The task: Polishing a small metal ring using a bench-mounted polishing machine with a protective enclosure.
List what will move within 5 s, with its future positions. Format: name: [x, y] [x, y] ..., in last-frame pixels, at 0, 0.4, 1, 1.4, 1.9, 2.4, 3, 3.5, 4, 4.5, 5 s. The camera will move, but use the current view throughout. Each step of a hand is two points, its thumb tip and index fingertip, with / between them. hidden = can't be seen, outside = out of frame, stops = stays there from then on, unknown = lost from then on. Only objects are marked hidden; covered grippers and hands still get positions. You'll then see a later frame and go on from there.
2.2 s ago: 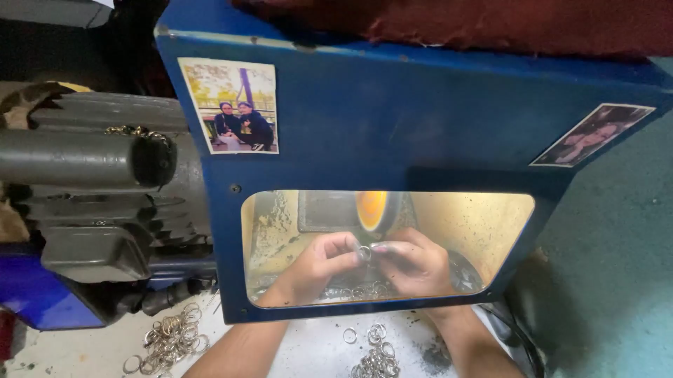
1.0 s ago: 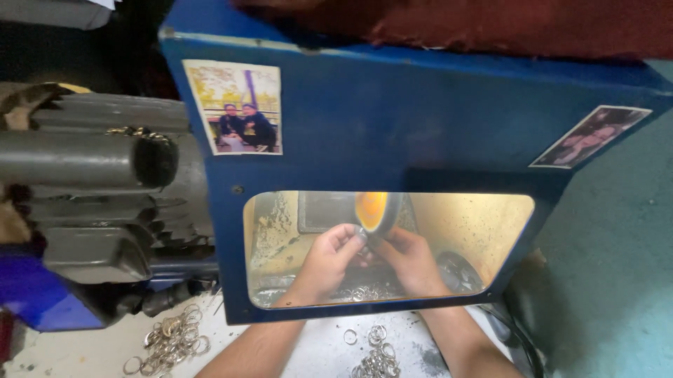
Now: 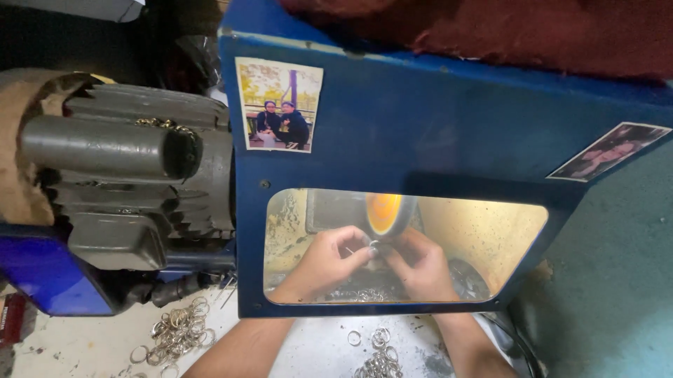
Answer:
small silver ring: [373, 245] [370, 231] [358, 231] [353, 226] [347, 221] [351, 224] [354, 228] [367, 243] [375, 237] [371, 232] [376, 238]
left hand: [374, 252]/[374, 248] [372, 238]/[373, 238] [357, 233]/[356, 228] [357, 229]/[351, 226] [351, 227]/[347, 220] [352, 228]/[348, 221] [357, 230]/[352, 226] [369, 246]/[367, 240] [378, 239]/[382, 235] [375, 237]/[381, 234] [379, 241]/[380, 238]
right hand: [380, 247]/[377, 236] [374, 238]/[368, 238] [365, 257]/[366, 236] [375, 256]/[369, 236] [379, 272]/[362, 237] [363, 258]/[359, 240] [370, 257]/[376, 239] [367, 256]/[367, 240] [376, 242]/[371, 238] [372, 238]/[369, 231] [383, 242]/[376, 238]

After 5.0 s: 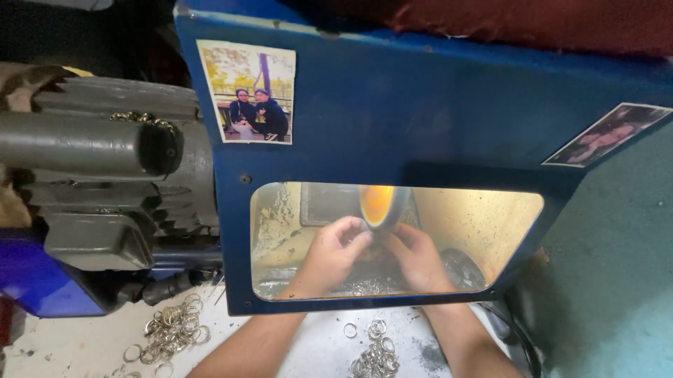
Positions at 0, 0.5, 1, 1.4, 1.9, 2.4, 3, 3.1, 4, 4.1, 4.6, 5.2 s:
left hand: [375, 235]/[376, 232] [374, 246]/[371, 240] [370, 233]/[372, 233] [374, 243]/[369, 237] [373, 231]/[375, 232] [371, 229]/[370, 236] [380, 240]/[374, 245] [387, 249]/[380, 254] [372, 233]/[373, 233] [370, 232]/[371, 232] [370, 239]/[371, 241] [373, 244]/[371, 242]
right hand: [380, 236]/[373, 231] [379, 244]/[377, 232] [371, 239]/[370, 230] [376, 251]/[375, 240] [370, 235]/[366, 238] [371, 229]/[368, 232] [372, 239]/[371, 238] [376, 248]/[379, 245] [370, 235]/[365, 235] [363, 228]/[358, 231] [372, 240]/[368, 242] [370, 251]/[371, 245]

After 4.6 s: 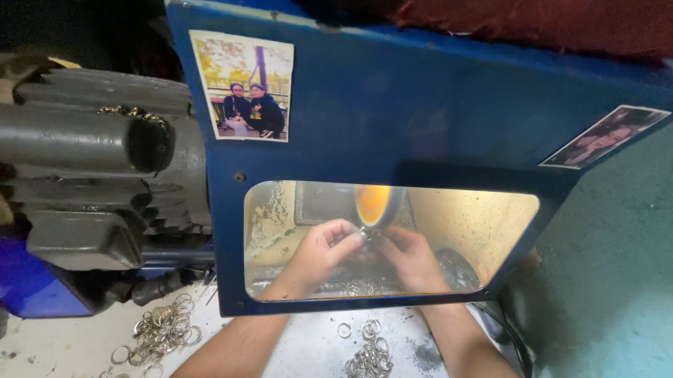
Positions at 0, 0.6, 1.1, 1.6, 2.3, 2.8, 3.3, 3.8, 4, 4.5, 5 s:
small silver ring: [366, 233] [366, 242] [369, 235] [379, 234] [370, 234] [379, 237] [365, 249] [371, 238] [370, 233] [373, 233] [378, 242]
left hand: [365, 238]/[366, 240] [368, 244]/[367, 241] [367, 237]/[370, 235] [370, 243]/[374, 236] [366, 236]/[367, 233] [377, 249]/[374, 242] [362, 243]/[369, 246] [373, 250]/[366, 243] [370, 241]/[364, 241] [372, 241]/[368, 238] [381, 255]/[376, 244]
right hand: [368, 239]/[363, 241] [365, 250]/[367, 244] [366, 242]/[372, 232] [377, 243]/[380, 238] [368, 241]/[375, 232] [377, 249]/[381, 243] [364, 257]/[370, 249] [372, 242]/[375, 235] [371, 239]/[373, 233] [375, 239]/[377, 228] [374, 253]/[380, 248]

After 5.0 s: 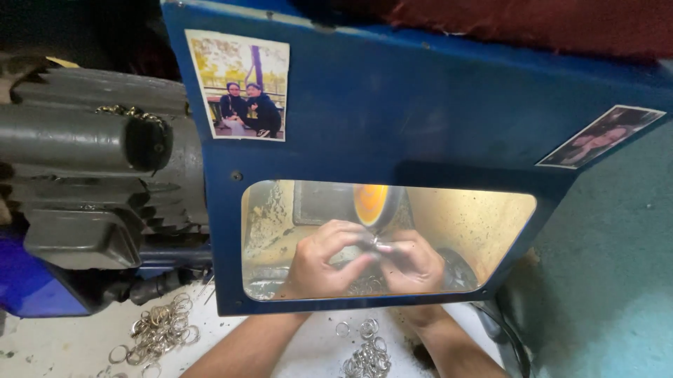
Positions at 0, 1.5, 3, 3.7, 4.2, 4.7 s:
small silver ring: [375, 242] [372, 235] [360, 242] [372, 235] stops
left hand: [378, 254]/[373, 244] [372, 242]/[368, 237] [356, 243]/[359, 248] [367, 240]/[370, 236] [370, 241]/[375, 238] [366, 239]/[369, 241]
right hand: [372, 253]/[378, 247] [372, 237]/[373, 234] [363, 249]/[381, 249] [376, 240]/[403, 250] [378, 242]/[407, 252] [377, 236]/[388, 233]

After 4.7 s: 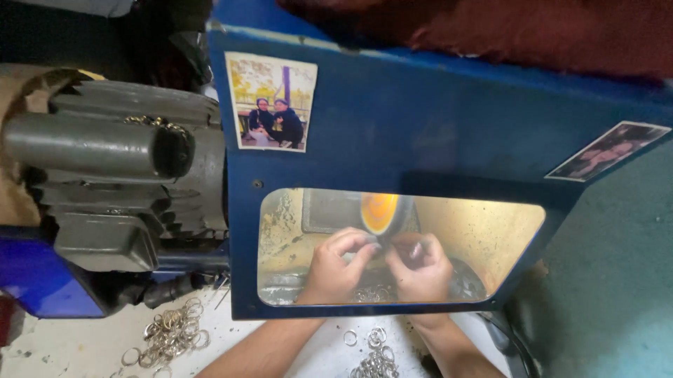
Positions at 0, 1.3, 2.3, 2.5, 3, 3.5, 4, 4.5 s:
small silver ring: [381, 244] [375, 256] [373, 241] [376, 247] [373, 242] [376, 243] [372, 238] [380, 253]
right hand: [386, 243]/[397, 240] [385, 265]/[406, 257] [372, 246]/[369, 244] [381, 247]/[379, 243] [375, 251]/[378, 240] [373, 250]/[378, 241] [371, 244]/[376, 237] [382, 259]/[386, 254]

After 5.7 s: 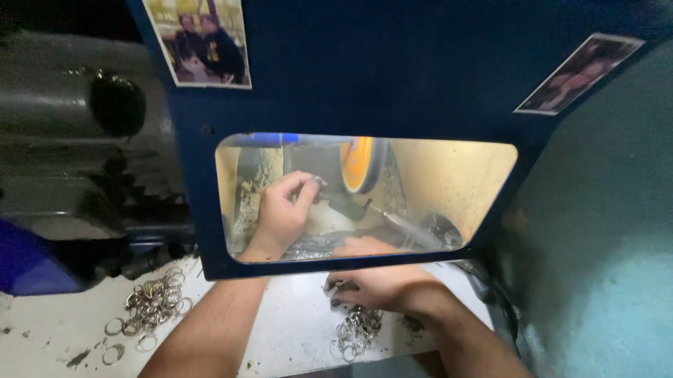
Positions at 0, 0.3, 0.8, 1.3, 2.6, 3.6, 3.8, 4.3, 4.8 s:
small silver ring: [332, 291] [339, 259] [350, 211] [348, 198] [349, 205] [357, 206] stops
left hand: [314, 182]/[320, 194] [318, 188]/[326, 194] [347, 207]/[349, 204] [345, 197]/[352, 202] [353, 207]/[352, 206] [352, 209]/[351, 204] [357, 203]/[360, 200] [353, 210]/[354, 207] [356, 208]/[356, 204]
right hand: [335, 299]/[335, 289] [343, 257]/[334, 254] [349, 218]/[348, 210] [353, 208]/[351, 211] [350, 209]/[351, 209] [359, 217]/[354, 207] [359, 210]/[355, 204] [355, 219]/[355, 207] [360, 215]/[359, 203]

